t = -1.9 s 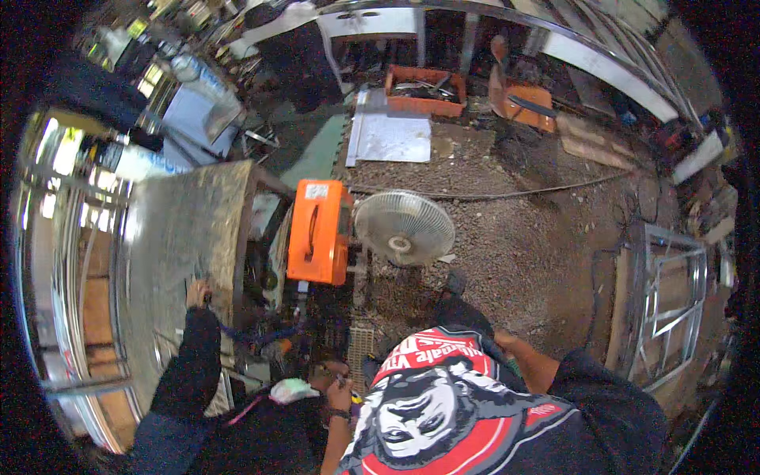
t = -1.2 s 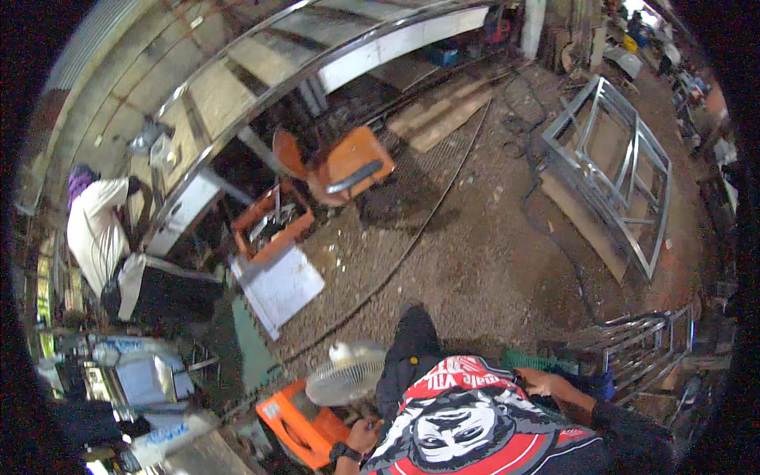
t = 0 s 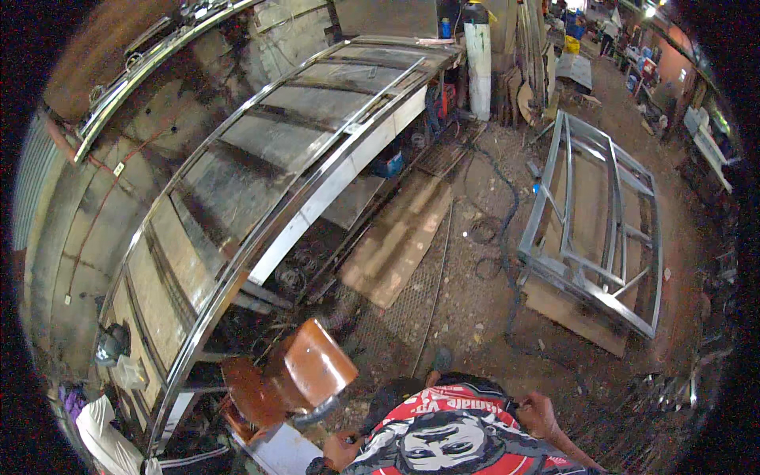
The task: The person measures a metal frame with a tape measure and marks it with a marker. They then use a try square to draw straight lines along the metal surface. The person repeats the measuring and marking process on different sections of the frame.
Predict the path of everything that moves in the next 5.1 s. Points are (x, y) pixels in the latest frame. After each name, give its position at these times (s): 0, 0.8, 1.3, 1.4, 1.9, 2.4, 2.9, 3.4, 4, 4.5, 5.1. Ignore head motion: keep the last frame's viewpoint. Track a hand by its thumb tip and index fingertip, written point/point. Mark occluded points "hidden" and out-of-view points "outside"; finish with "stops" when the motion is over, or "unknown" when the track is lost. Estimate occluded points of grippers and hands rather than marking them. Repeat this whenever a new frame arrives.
yellow and purple tape measure: hidden hidden (368, 184) (383, 175) hidden hidden hidden (415, 44) (411, 68) (401, 70) (398, 81)
white marker pen: hidden hidden hidden hidden hidden (425, 92) (416, 67) (408, 43) (416, 55) (418, 52) (408, 70)
left hand: (365, 441)/(358, 436) (385, 245)/(387, 240) (388, 172)/(388, 184) (404, 163)/(406, 172) (408, 120)/(410, 125) (419, 102)/(419, 105) (436, 98)/(431, 100) (400, 40)/(406, 43) (402, 63)/(403, 69) (407, 65)/(401, 72) (404, 77)/(398, 83)
right hand: (515, 414)/(515, 406) (433, 220)/(432, 225) (416, 149)/(411, 156) (422, 138)/(417, 144) (419, 99)/(414, 103) (428, 79)/(424, 84) (448, 71)/(448, 77) (419, 42)/(415, 46) (418, 58)/(419, 60) (410, 56)/(408, 57) (404, 74)/(402, 73)

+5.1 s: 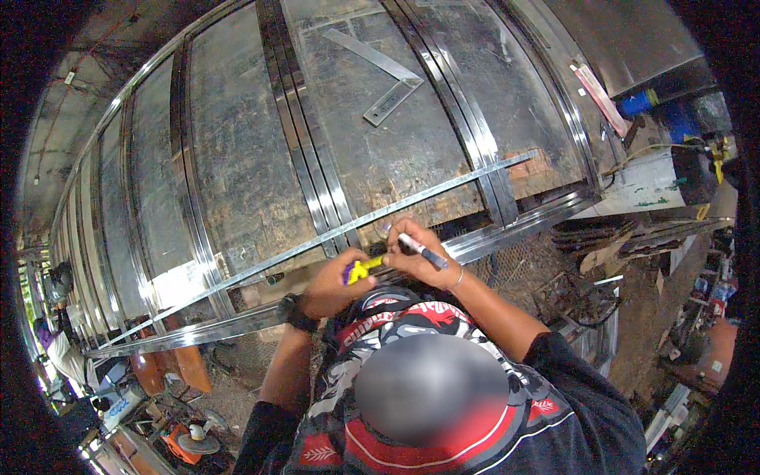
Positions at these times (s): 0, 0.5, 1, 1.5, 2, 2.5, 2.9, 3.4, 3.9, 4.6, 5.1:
yellow and purple tape measure: (356, 273) (298, 242) (298, 245) (299, 245) (299, 244) (299, 245) (300, 260) (292, 262) (292, 263) (296, 262) (298, 262)
white marker pen: (418, 248) (447, 189) (437, 194) (438, 197) (439, 196) (449, 200) (432, 230) (451, 247) (444, 249) (409, 254) (401, 256)
left hand: (372, 281)/(361, 261) (312, 239)/(304, 241) (311, 240)/(307, 238) (314, 240)/(309, 238) (315, 238)/(312, 237) (317, 239)/(312, 237) (318, 238)/(313, 238) (314, 241)/(310, 242) (316, 241)/(310, 241) stops
right hand: (388, 261)/(394, 245) (431, 185)/(434, 181) (429, 188)/(427, 182) (430, 189)/(426, 182) (432, 188)/(429, 181) (436, 186)/(437, 174) (424, 218)/(422, 201) (443, 236)/(444, 221) (434, 239)/(435, 224) (393, 248)/(389, 228) (384, 249)/(379, 231)

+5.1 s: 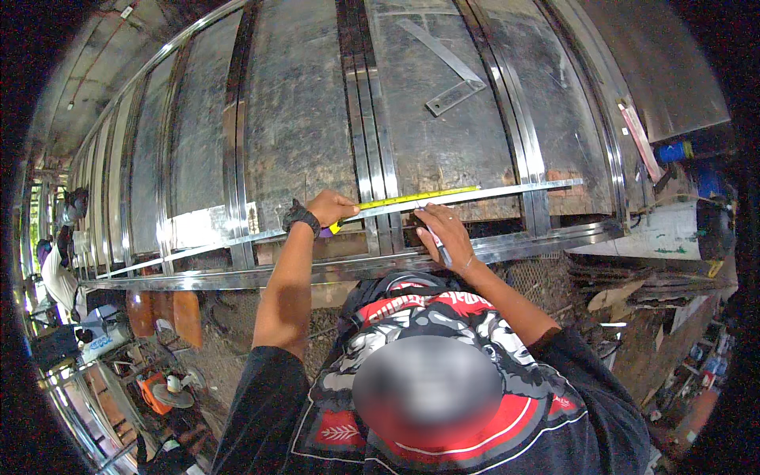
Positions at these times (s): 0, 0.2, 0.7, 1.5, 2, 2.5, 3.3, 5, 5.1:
white marker pen: (437, 241) (431, 243) (420, 240) (428, 219) (428, 217) (419, 218) (420, 216) (404, 222) (404, 224)
right hand: (422, 231)/(421, 212) (414, 233)/(412, 215) (405, 234)/(401, 216) (406, 215)/(414, 212) (406, 215)/(413, 211) (397, 217)/(403, 212) (397, 217)/(402, 212) (384, 219)/(391, 214) (385, 220)/(390, 215)

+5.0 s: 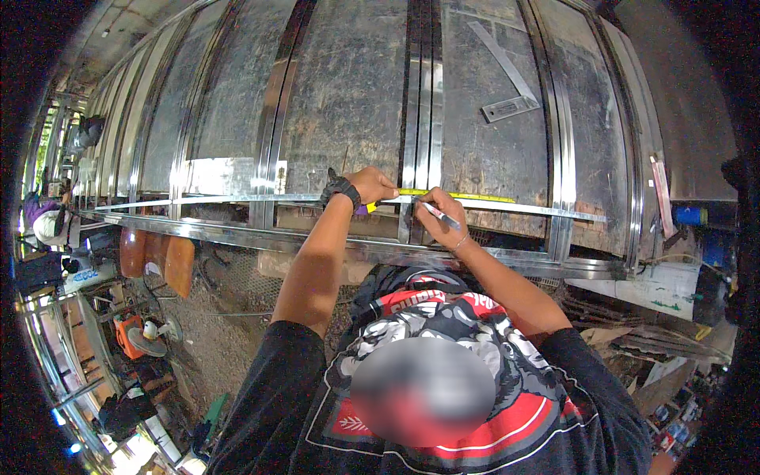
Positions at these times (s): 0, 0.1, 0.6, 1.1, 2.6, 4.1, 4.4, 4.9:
yellow and purple tape measure: (367, 208) (368, 209) (368, 206) (368, 205) hidden (365, 152) stops
white marker pen: (438, 214) (438, 215) (432, 210) (429, 209) (558, 292) (595, 279) (594, 305) (579, 283)
steel try square: (517, 78) (517, 78) (517, 78) (517, 78) (517, 78) (564, 173) (583, 207) (562, 178)
long thin metal strip: (291, 197) (291, 197) (291, 197) (291, 197) (291, 197) (291, 197) (331, 197) (337, 204)
left hand: (397, 196)/(392, 192) (396, 197)/(393, 193) (396, 193)/(393, 188) (397, 194)/(391, 189) (351, 122)/(338, 108) (558, 260)/(564, 233) (529, 208)/(521, 196) (579, 229)/(570, 229)
right hand: (419, 206)/(427, 202) (420, 207)/(426, 203) (410, 204)/(417, 201) (409, 203)/(416, 199) (569, 267)/(567, 261) (594, 249)/(590, 245) (595, 273)/(594, 270) (580, 255)/(585, 250)

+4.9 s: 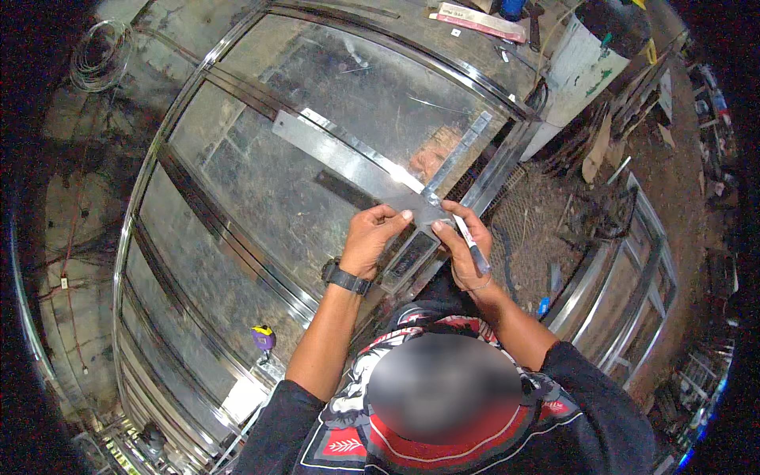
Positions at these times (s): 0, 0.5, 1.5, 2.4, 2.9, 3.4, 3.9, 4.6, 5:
white marker pen: (469, 240) (468, 247) (498, 253) (478, 236) (467, 242) (459, 247) (453, 253) stops
steel try square: (372, 178) (369, 174) (371, 173) (368, 172) (367, 173) (363, 182) (348, 184) stops
long thin metal strip: (285, 378) (271, 399) (283, 382) (285, 380) (283, 382) (280, 384) (280, 389) (281, 384) (283, 380)
left hand: (408, 215)/(405, 222) (414, 205)/(409, 221) (410, 204)/(396, 224) (410, 204)/(407, 215) (411, 208)/(410, 215) (390, 228)/(394, 221) (391, 229)/(390, 229) (399, 223)/(402, 218) (398, 220)/(402, 215)
right hand: (438, 227)/(442, 209) (437, 221)/(442, 211) (475, 221)/(473, 208) (451, 222)/(457, 214) (437, 221)/(436, 215) (427, 229)/(426, 221) (420, 236)/(421, 226) stops

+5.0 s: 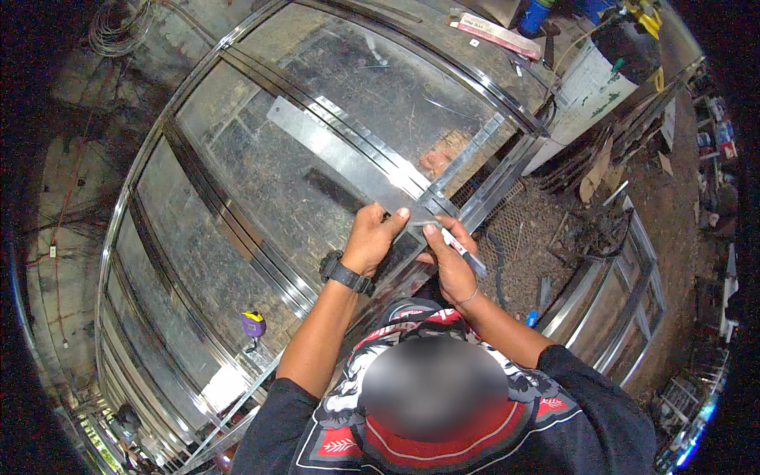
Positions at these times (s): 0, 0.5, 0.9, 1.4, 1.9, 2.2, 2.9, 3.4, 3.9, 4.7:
white marker pen: (458, 247) (477, 256) (467, 247) (465, 238) (476, 249) (453, 242) (489, 284) (468, 289) (472, 283) (487, 279)
steel try square: (362, 173) (361, 172) (361, 172) (361, 172) (359, 171) (356, 175) (407, 206) (382, 210) (379, 205) (380, 204)
long thin metal strip: (268, 370) (270, 367) (271, 367) (272, 367) (277, 361) (271, 368) (322, 339) (343, 342) (374, 322) (377, 326)
left hand: (408, 211)/(412, 208) (408, 211)/(409, 210) (409, 211)/(407, 217) (406, 214)/(409, 209) (403, 213)/(403, 213) (403, 213)/(403, 214) (404, 254)/(410, 250) (415, 251)/(414, 255) (415, 242)/(409, 256) (420, 241)/(401, 261)
right hand: (428, 228)/(429, 220) (456, 226)/(453, 214) (442, 230)/(446, 217) (437, 225)/(438, 214) (450, 227)/(450, 217) (422, 231)/(421, 221) (457, 269)/(456, 256) (437, 272)/(434, 261) (437, 267)/(436, 254) (458, 262)/(465, 254)

